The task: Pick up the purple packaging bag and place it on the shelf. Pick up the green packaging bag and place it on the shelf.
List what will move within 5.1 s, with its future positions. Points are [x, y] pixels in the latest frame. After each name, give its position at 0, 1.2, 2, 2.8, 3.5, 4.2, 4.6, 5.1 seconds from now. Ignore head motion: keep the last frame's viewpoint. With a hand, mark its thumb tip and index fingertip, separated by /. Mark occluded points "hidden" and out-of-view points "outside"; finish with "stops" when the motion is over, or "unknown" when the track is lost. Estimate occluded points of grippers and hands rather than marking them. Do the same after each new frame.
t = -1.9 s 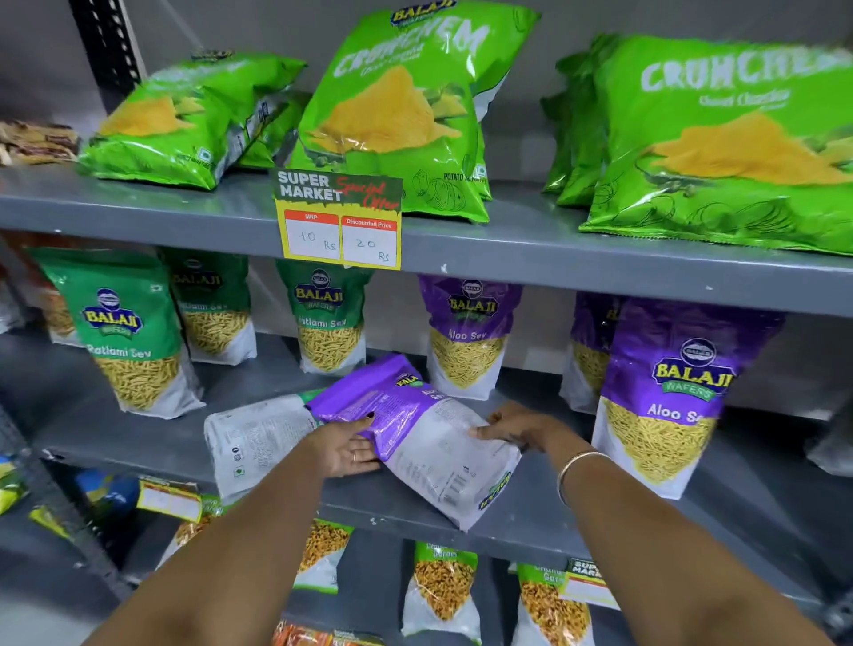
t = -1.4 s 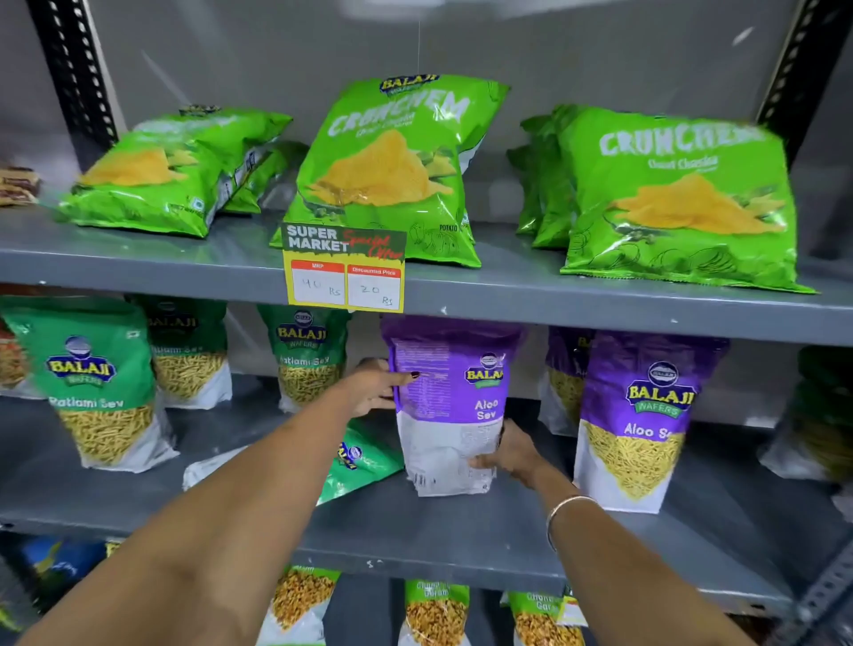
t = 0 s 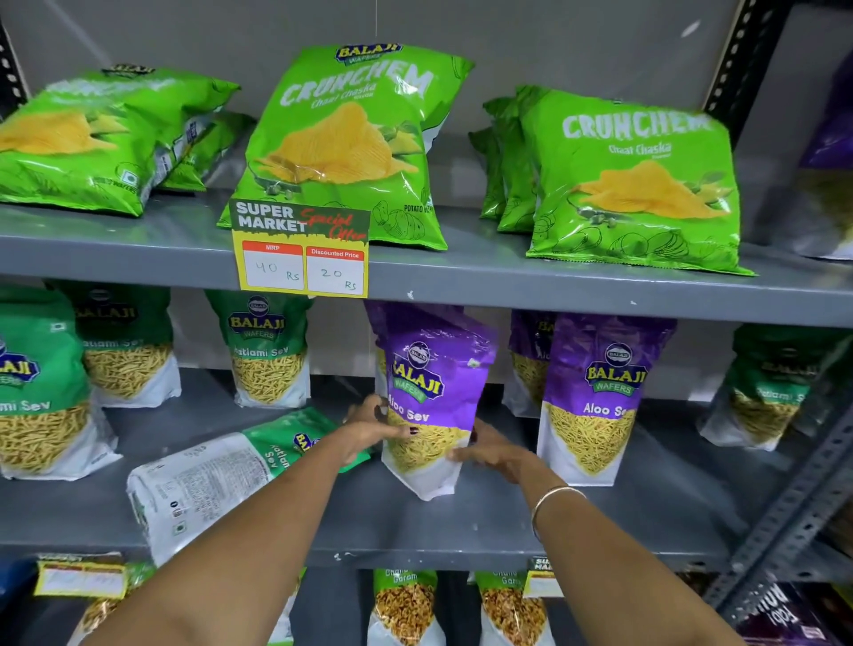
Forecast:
green Ratlami Sev bag: [224, 477] [215, 484] [198, 382] [210, 397] [236, 385] stops
green Ratlami Sev bag: [40, 386] [40, 386] [40, 386] [40, 386] [40, 386] [40, 386] [44, 380] [1, 413]
left hand: [407, 439]/[393, 414] [185, 464]/[170, 480] [187, 461]/[184, 423] [177, 445]/[190, 438] [205, 424]/[200, 403] [84, 462]/[58, 491] outside/[0, 434] outside
right hand: [449, 461]/[449, 428] [316, 453]/[303, 465] [266, 354]/[267, 354] [206, 458]/[245, 423] [270, 441]/[285, 413] [224, 478]/[215, 487] [20, 448]/[69, 421] outside/[16, 454]

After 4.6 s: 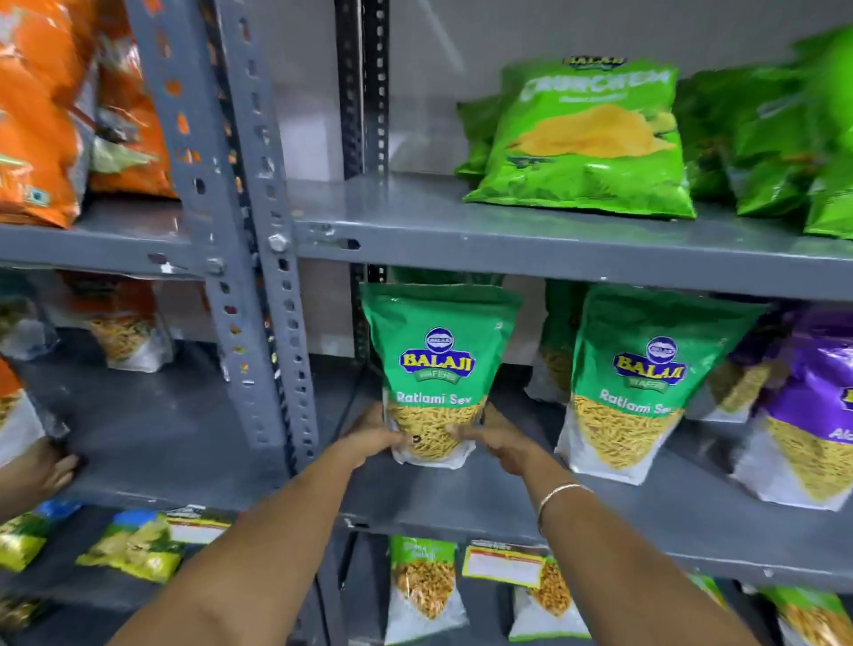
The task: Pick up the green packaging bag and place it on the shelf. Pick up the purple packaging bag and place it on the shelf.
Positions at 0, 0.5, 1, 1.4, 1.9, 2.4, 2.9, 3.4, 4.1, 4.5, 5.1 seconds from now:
purple Aloo Sev bag: [813, 413] [813, 413] [813, 413] [813, 413] [813, 413] [813, 413] [813, 413] [820, 406] outside outside outside
green Ratlami Sev bag: [642, 384] [642, 384] [642, 384] [642, 384] [635, 393] [646, 427] [646, 425] [604, 425] stops
green Ratlami Sev bag: [437, 373] [442, 407] [442, 412] [419, 415] [419, 415] [419, 415] [419, 415] [419, 415] [419, 415] [419, 415] hidden
left hand: [406, 443]/[399, 421] [411, 487]/[401, 455] [400, 527]/[379, 512] [581, 485]/[550, 466] [605, 469]/[573, 443] [626, 511]/[586, 482] [643, 558]/[595, 531] [846, 501]/[735, 451] outside/[794, 490] outside/[802, 507] outside
right hand: [445, 438]/[453, 412] [444, 481]/[461, 446] [467, 486]/[500, 447] [649, 466]/[683, 442] [652, 457]/[650, 429] [682, 500]/[681, 459] [699, 498]/[706, 466] [848, 476]/outside outside outside outside

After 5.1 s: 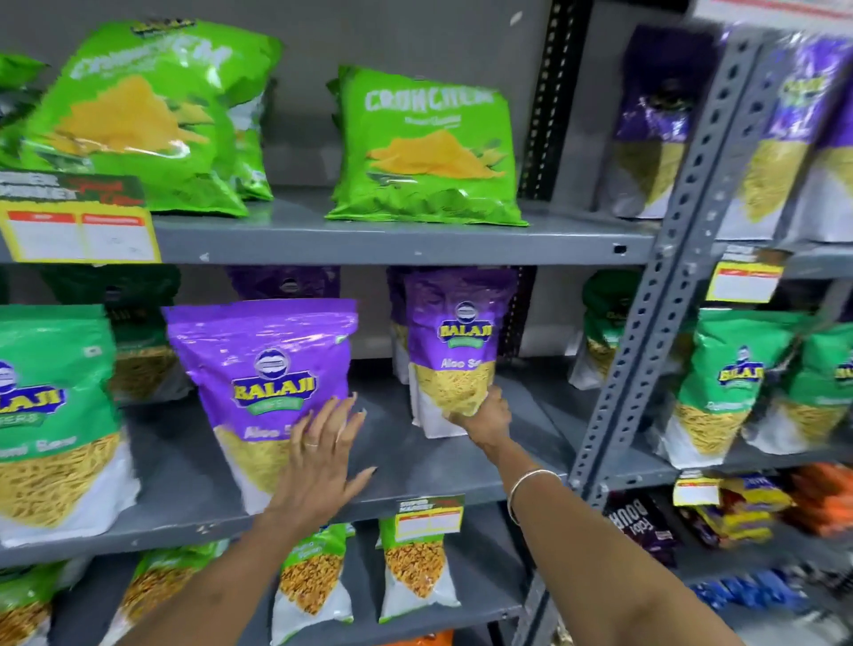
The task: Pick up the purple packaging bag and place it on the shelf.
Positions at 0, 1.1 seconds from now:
purple Aloo Sev bag: [456, 352] [468, 384]
left hand: [386, 457]/[365, 398] [468, 447]/[433, 439]
right hand: [446, 413]/[492, 392] [489, 446]/[496, 416]

